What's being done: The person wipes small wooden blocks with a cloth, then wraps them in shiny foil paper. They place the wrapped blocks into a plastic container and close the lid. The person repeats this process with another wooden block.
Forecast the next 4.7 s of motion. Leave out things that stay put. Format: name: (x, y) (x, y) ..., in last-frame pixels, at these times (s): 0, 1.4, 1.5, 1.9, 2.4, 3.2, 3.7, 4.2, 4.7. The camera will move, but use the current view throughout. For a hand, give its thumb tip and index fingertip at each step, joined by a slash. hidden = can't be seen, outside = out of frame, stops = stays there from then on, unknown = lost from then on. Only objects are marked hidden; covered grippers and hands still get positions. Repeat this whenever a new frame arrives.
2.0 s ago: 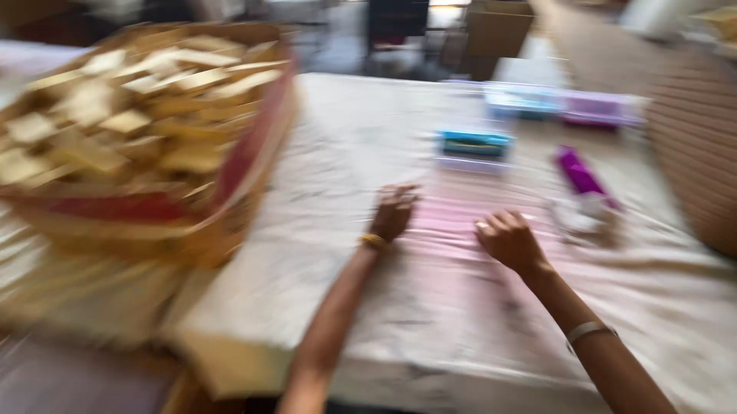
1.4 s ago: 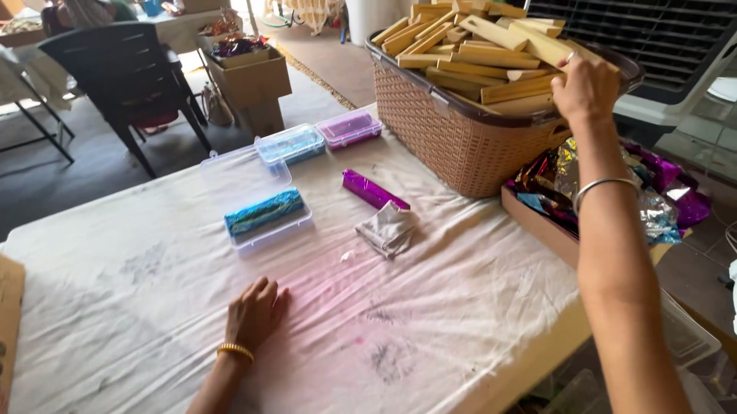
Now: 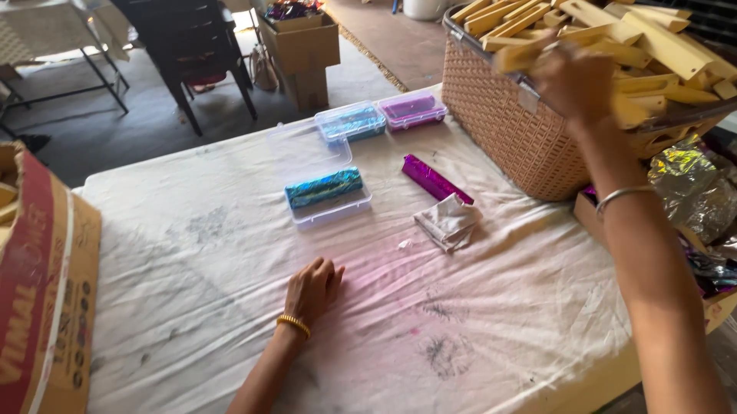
off-white wiping cloth: (448, 222) (427, 203) (427, 200) (304, 250) (325, 243) (334, 241) (345, 219) (346, 221) (336, 216)
slotted wooden block: (524, 54) (318, 247) (322, 244) (330, 237) (328, 245) (326, 245) (327, 242) (325, 243) (332, 244)
slotted wooden block: (616, 103) (484, 211) stops
left hand: (341, 268)/(328, 277) (309, 269)/(287, 257) (315, 263)/(294, 249) (314, 257)/(298, 240) (320, 262)/(305, 242) (321, 262)/(309, 239) (321, 262)/(307, 238) (304, 251)/(293, 236) (317, 260)/(305, 237)
right hand: (548, 77)/(555, 65) (412, 212)/(433, 200) (416, 193)/(431, 189) (311, 262)/(307, 250) (317, 267)/(317, 254) (333, 250)/(328, 246) (344, 237)/(343, 230) (348, 236)/(348, 231) (335, 237)/(336, 233)

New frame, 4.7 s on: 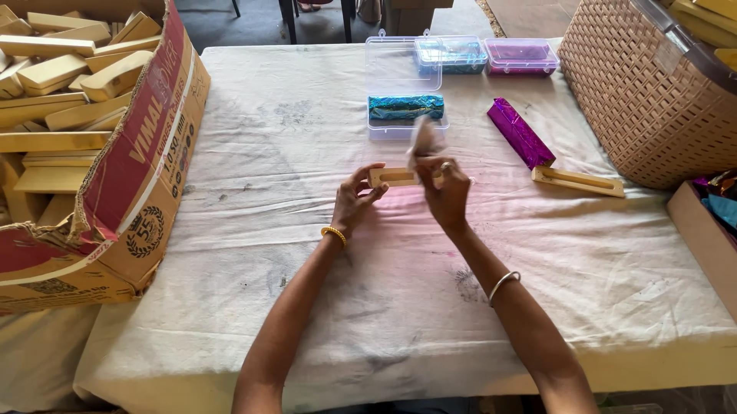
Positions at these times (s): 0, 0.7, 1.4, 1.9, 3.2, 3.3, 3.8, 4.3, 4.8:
off-white wiping cloth: (424, 140) (433, 159) (421, 160) (432, 157) (401, 179) (410, 174) (416, 180) (444, 165) (431, 191)
slotted wooden block: (405, 176) (408, 173) (410, 178) (410, 175) (388, 185) (388, 185) (392, 187) (413, 189) (404, 185)
left hand: (388, 186)/(382, 162) (385, 183)/(380, 159) (392, 190)/(387, 167) (390, 188)/(385, 168) (378, 184)/(375, 180) (375, 184)/(374, 181) (370, 181)/(371, 171) (386, 196)/(388, 197) (376, 187)/(373, 187)
right hand: (413, 166)/(414, 163) (435, 170)/(436, 164) (427, 169)/(427, 171) (441, 166)/(439, 164) (409, 188)/(399, 166) (417, 188)/(412, 165) (405, 194)/(411, 173) (459, 155)/(441, 166) (446, 160)/(432, 176)

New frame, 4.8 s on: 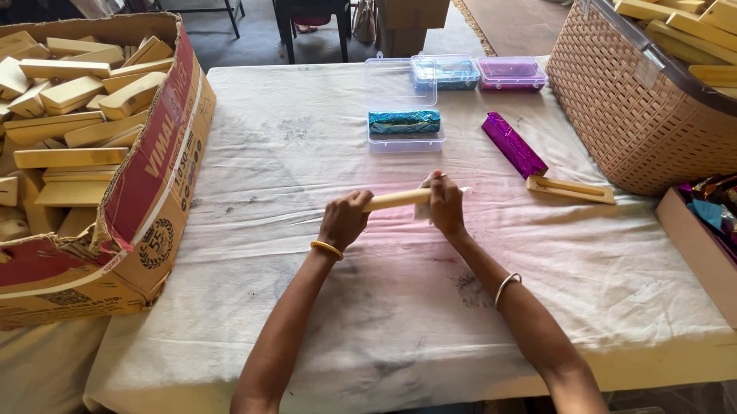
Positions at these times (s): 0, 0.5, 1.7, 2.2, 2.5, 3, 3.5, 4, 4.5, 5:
off-white wiping cloth: (424, 204) (404, 209) (379, 189) (384, 199) (407, 190) (416, 183) (426, 173) (410, 179) (410, 171) (431, 187)
slotted wooden block: (397, 199) (380, 185) (383, 184) (390, 188) (394, 198) (392, 206) (394, 196) (387, 200) (384, 197) (409, 219)
left hand: (370, 201)/(367, 201) (374, 193)/(361, 177) (357, 186)/(368, 213) (365, 188)/(373, 211) (372, 191)/(373, 219) (400, 224)/(384, 201) (377, 196)/(385, 198) (362, 190)/(382, 195) (357, 187)/(380, 195) (413, 227)/(410, 208)
right hand: (437, 174)/(425, 189) (424, 177)/(415, 187) (376, 218)/(367, 208) (391, 217)/(377, 211) (398, 210)/(393, 203) (416, 198)/(411, 191) (423, 174)/(427, 170) (410, 183)/(405, 171) (399, 185)/(391, 175) (443, 171)/(434, 182)

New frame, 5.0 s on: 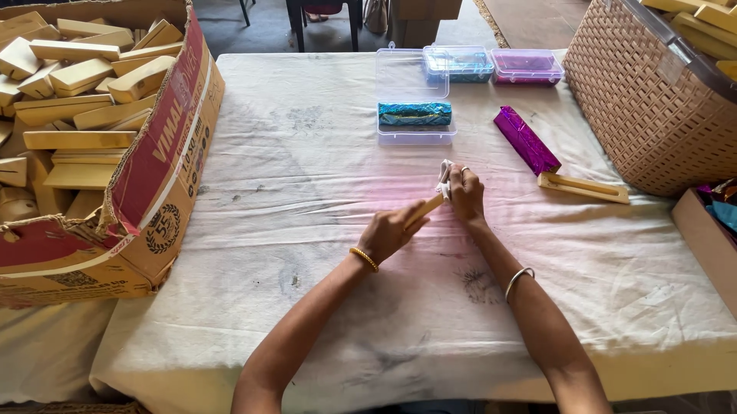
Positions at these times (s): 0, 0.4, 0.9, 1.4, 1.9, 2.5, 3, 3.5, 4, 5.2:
off-white wiping cloth: (444, 179) (440, 181) (409, 190) (438, 177) (435, 174) (448, 174) (416, 193) (450, 169) (413, 173) (390, 180)
slotted wooden block: (421, 210) (412, 196) (407, 195) (408, 192) (405, 190) (406, 191) (406, 191) (415, 187) (399, 189) (417, 194)
left hand: (425, 219)/(422, 200) (404, 200)/(401, 190) (406, 206)/(394, 177) (402, 209)/(396, 184) (399, 206)/(396, 180) (396, 208)/(396, 183) (397, 209)/(398, 186) (396, 213)/(392, 180) (384, 203)/(369, 175) (382, 183)/(370, 162)
right hand: (457, 163)/(448, 175) (451, 165)/(446, 178) (407, 192)/(408, 188) (437, 183)/(434, 181) (429, 187)/(424, 183) (429, 186)/(426, 180) (417, 194)/(412, 190) (449, 165)/(449, 156) (414, 191)/(406, 169) (399, 194)/(390, 166)

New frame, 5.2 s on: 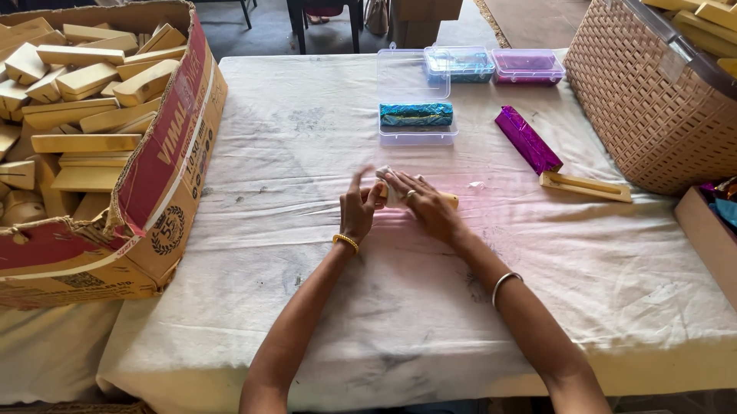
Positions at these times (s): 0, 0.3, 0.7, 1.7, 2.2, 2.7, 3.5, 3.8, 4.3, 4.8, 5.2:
off-white wiping cloth: (390, 184) (433, 180) (388, 188) (417, 189) (413, 187) (451, 170) (443, 176) (426, 176) (398, 166) (427, 176) (436, 181)
slotted wooden block: (417, 198) (401, 182) (412, 186) (404, 186) (399, 186) (424, 186) (401, 183) (385, 181) (386, 185) (410, 203) (417, 204)
left hand: (382, 186)/(370, 166) (370, 179)/(363, 165) (379, 182)/(379, 167) (375, 183)/(375, 169) (369, 180)/(369, 174) (401, 191)/(400, 177) (373, 180)/(377, 176) (390, 189)/(388, 177) (377, 192)/(379, 180) (404, 208)/(404, 192) (410, 217)/(413, 193)
right hand: (400, 198)/(390, 170) (441, 189)/(435, 170) (404, 198)/(385, 176) (425, 191)/(417, 170) (415, 192)/(409, 170) (459, 165)/(450, 176) (448, 165)/(440, 174) (431, 174)/(424, 180) (407, 190)/(403, 173) (437, 169)/(431, 163) (453, 164)/(441, 179)

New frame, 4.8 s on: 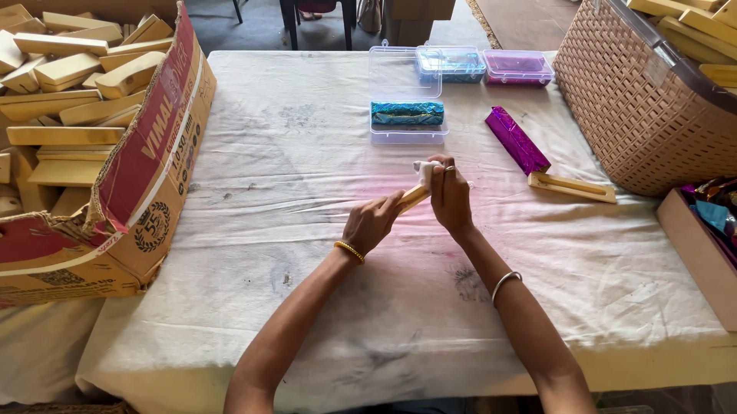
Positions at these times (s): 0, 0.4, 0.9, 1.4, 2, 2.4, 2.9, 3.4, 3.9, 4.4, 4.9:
off-white wiping cloth: (426, 173) (434, 178) (453, 155) (393, 197) (399, 194) (397, 199) (422, 184) (433, 178) (383, 195) (386, 207) (463, 168)
slotted wooden block: (409, 199) (416, 201) (424, 185) (408, 193) (404, 194) (410, 192) (404, 190) (408, 189) (410, 190) (409, 186) (396, 181)
left hand: (402, 205)/(403, 188) (409, 214)/(411, 189) (407, 210)/(406, 192) (397, 209)/(382, 164) (389, 209)/(385, 167) (390, 206)/(388, 173) (394, 205)/(382, 176) (400, 206)/(384, 177) (396, 207)/(374, 167) (388, 202)/(373, 166) (384, 197)/(378, 179)
right hand: (436, 166)/(430, 160) (451, 161)/(439, 176) (459, 157)/(461, 155) (392, 198)/(391, 191) (405, 196)/(405, 187) (399, 201)/(401, 196) (429, 188)/(427, 181) (432, 180)/(435, 177) (392, 202)/(383, 194) (380, 211)/(371, 186) (465, 175)/(463, 168)

